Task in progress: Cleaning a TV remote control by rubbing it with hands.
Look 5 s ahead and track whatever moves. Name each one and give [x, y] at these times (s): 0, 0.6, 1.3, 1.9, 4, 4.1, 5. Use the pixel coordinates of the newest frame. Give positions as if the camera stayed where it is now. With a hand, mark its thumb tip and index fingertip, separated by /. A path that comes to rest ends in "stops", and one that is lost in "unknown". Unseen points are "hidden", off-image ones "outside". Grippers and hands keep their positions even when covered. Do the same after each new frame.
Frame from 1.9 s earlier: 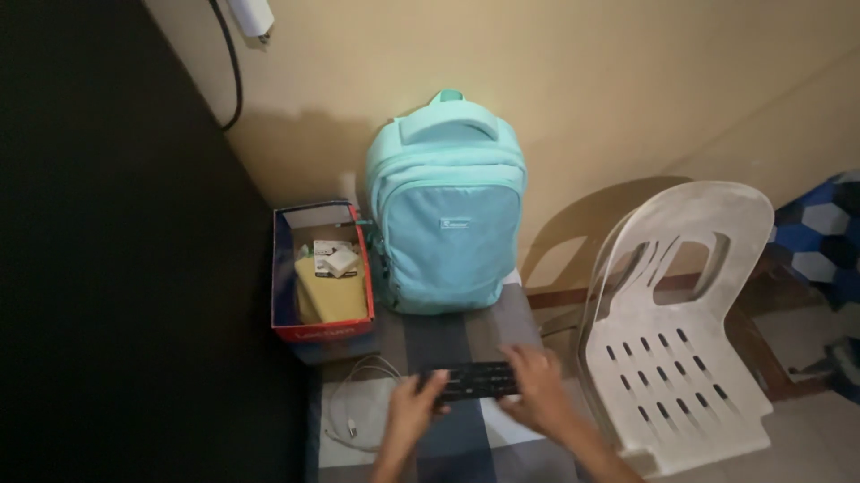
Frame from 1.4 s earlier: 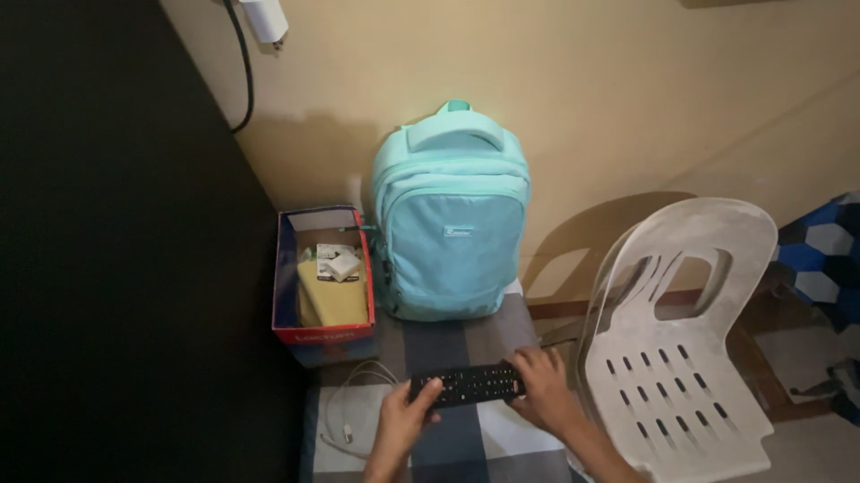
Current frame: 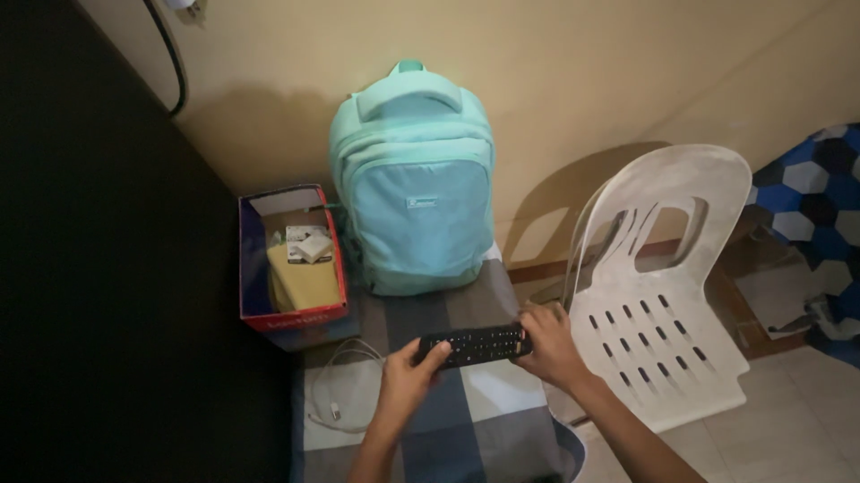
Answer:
black TV remote control: [473, 346] [464, 349] [413, 361] [451, 340] [460, 370] [459, 370] [468, 374]
left hand: [445, 345]/[444, 355] [438, 352]/[439, 360] [388, 368]/[389, 374] [430, 344]/[429, 347] unknown
right hand: [513, 359]/[516, 318] [506, 356]/[506, 312] [519, 149]/[497, 135] [527, 169]/[511, 135] [486, 397]/[490, 374] [485, 397]/[489, 373] [489, 403]/[496, 384]

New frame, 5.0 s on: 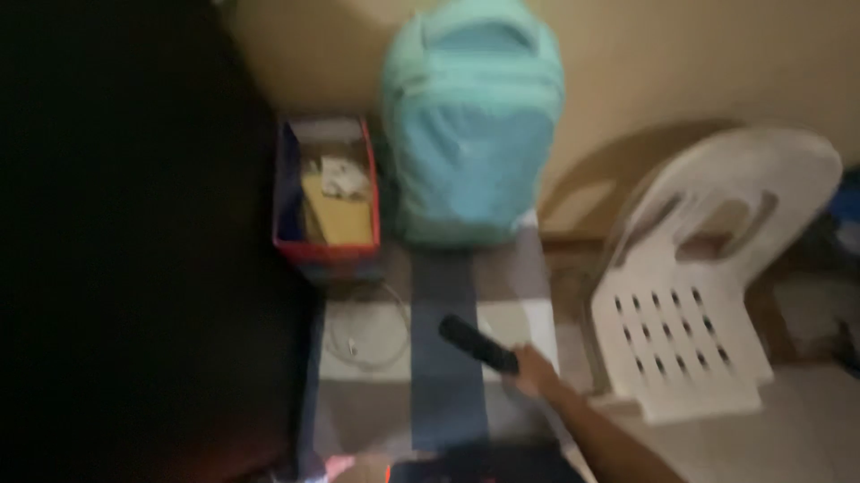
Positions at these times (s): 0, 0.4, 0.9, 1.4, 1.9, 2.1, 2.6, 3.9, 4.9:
black TV remote control: [484, 347] [465, 355] [437, 345] [466, 344] [463, 343] [459, 333] [456, 329] [435, 312] [437, 328]
left hand: outside/[740, 454] [430, 400]/[419, 371] [447, 322]/[441, 328] [442, 315]/[466, 314] [441, 302]/[457, 294] [442, 288]/[469, 292] [452, 287]/[475, 295] [426, 279]/[461, 286] [423, 288]/[451, 287]
right hand: [503, 378]/[510, 360] [495, 386]/[492, 349] [477, 309]/[478, 268] [443, 291]/[448, 251] [449, 322]/[439, 278] [447, 291]/[451, 245] [449, 285]/[456, 241] outside/[342, 392] [419, 299]/[435, 253]

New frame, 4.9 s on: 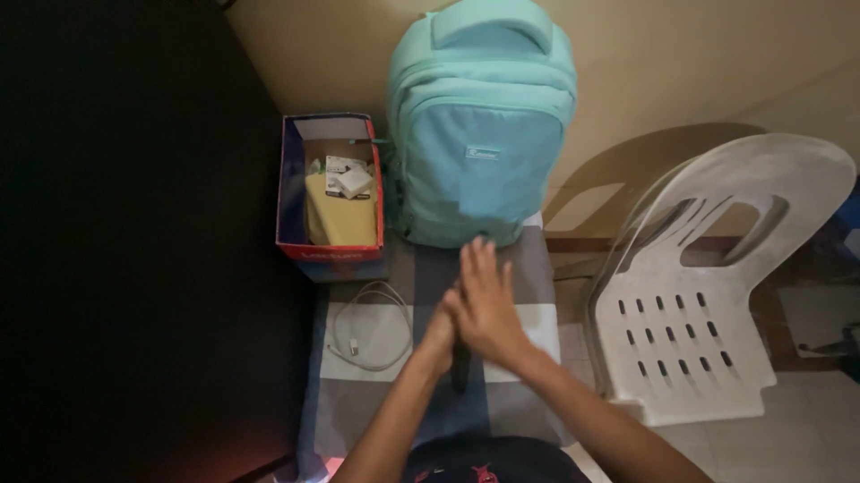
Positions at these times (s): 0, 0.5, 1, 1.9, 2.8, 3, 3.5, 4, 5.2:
black TV remote control: [465, 325] [461, 307] [473, 329] [429, 277] [478, 310] [465, 293] [465, 303] [428, 282] [469, 320]
left hand: [451, 283]/[478, 282] [447, 276]/[473, 272] [479, 302]/[491, 315] [406, 237]/[428, 228] [465, 280]/[506, 290] [449, 255]/[481, 255] [445, 261]/[480, 260] [421, 270]/[441, 265] [451, 273]/[473, 285]
right hand: [449, 295]/[467, 248] [447, 308]/[453, 263] [479, 246]/[490, 269] [422, 295]/[427, 249] [468, 231]/[481, 196] [452, 260]/[469, 226] [450, 253]/[464, 210] [420, 339]/[430, 285] [462, 254]/[472, 225]

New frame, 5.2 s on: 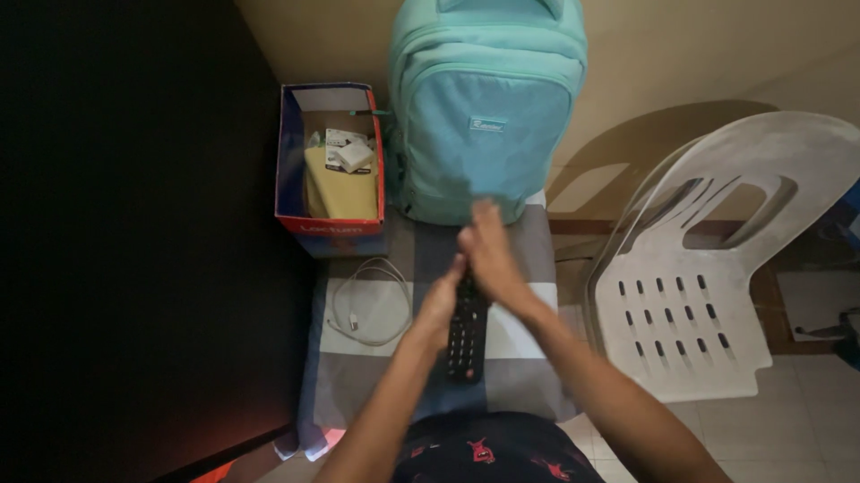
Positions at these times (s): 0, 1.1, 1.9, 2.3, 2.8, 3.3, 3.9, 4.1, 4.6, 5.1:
black TV remote control: [470, 303] [466, 290] [441, 284] [438, 280] [433, 275] [431, 281] [411, 253] [414, 250] [464, 313] [450, 316]
left hand: [454, 255]/[475, 269] [496, 280]/[483, 254] [474, 273]/[471, 258] [472, 271]/[467, 253] [464, 273]/[468, 254] [464, 271]/[465, 253] [362, 210]/[383, 209] [391, 230]/[414, 229] [452, 270]/[476, 281] [449, 291]/[471, 304]
right hand: [465, 236]/[475, 208] [468, 217]/[473, 229] [452, 233]/[467, 246] [465, 226]/[467, 244] [471, 221]/[471, 245] [479, 224]/[464, 244] [438, 298]/[443, 240] [441, 294]/[441, 247] [461, 256]/[474, 222] [438, 330]/[457, 294]

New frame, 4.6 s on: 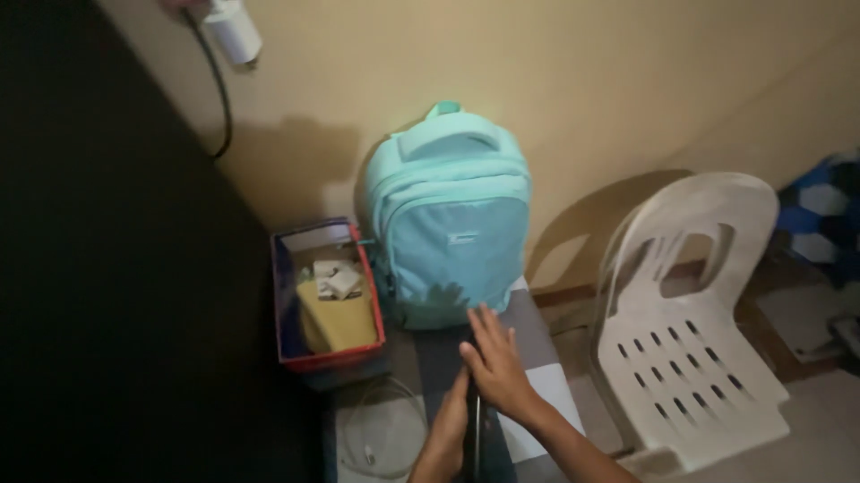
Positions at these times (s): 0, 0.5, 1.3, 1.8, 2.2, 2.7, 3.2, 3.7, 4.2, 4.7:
black TV remote control: [477, 409] [464, 414] [505, 398] [506, 369] [547, 376] [507, 353] [534, 391] [461, 399] [448, 400] [469, 399]
left hand: [456, 367]/[481, 372] [457, 386]/[482, 394] [508, 376]/[507, 369] [488, 380]/[501, 365] [517, 384]/[545, 386] [480, 357]/[477, 336] [491, 382]/[510, 370] [435, 411]/[448, 385] [422, 420]/[429, 386] [439, 400]/[438, 374]
right hand: [461, 353]/[466, 317] [456, 432]/[466, 390] [480, 359]/[493, 323] [523, 421]/[509, 382] [528, 341]/[514, 311] [528, 391]/[505, 346] [484, 355]/[469, 317] [496, 439]/[459, 401] [481, 420]/[447, 384] [466, 411]/[427, 386]

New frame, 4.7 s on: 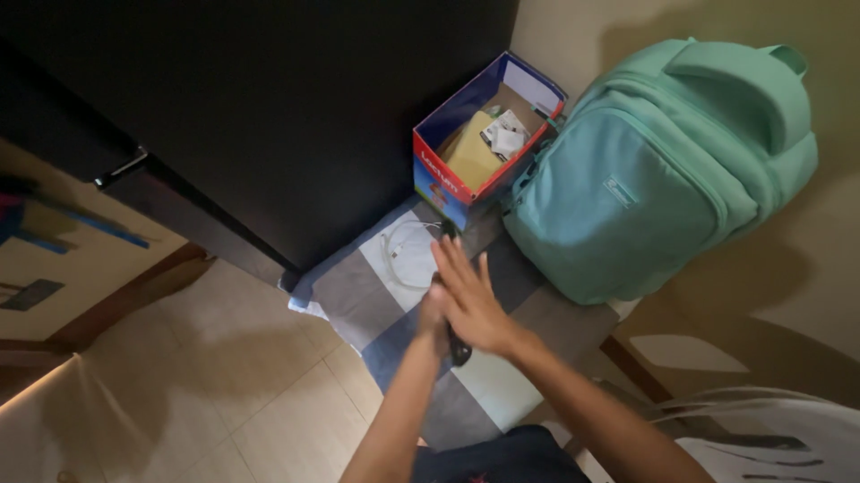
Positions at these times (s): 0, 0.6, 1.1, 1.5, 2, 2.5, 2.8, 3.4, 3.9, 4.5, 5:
black TV remote control: [451, 295] [435, 289] [427, 270] [448, 286] [431, 282] [437, 276] [441, 296] [426, 274] [443, 290] [462, 305] [462, 301]
left hand: [437, 275]/[459, 264] [425, 268]/[449, 260] [423, 265]/[441, 270] [435, 257]/[458, 279] [421, 265]/[442, 267] [426, 265]/[445, 276] [433, 272]/[451, 276] [419, 262]/[443, 266] [431, 270]/[456, 273] [450, 268]/[474, 292] [451, 265]/[476, 278]
right hand: [437, 286]/[440, 241] [420, 296]/[423, 250] [414, 312]/[421, 262] [451, 232]/[460, 217] [417, 294]/[434, 250] [426, 289]/[448, 243] [431, 287]/[449, 244] [414, 317]/[425, 267] [435, 268]/[460, 226] [469, 226]/[491, 197] [460, 243]/[481, 205]

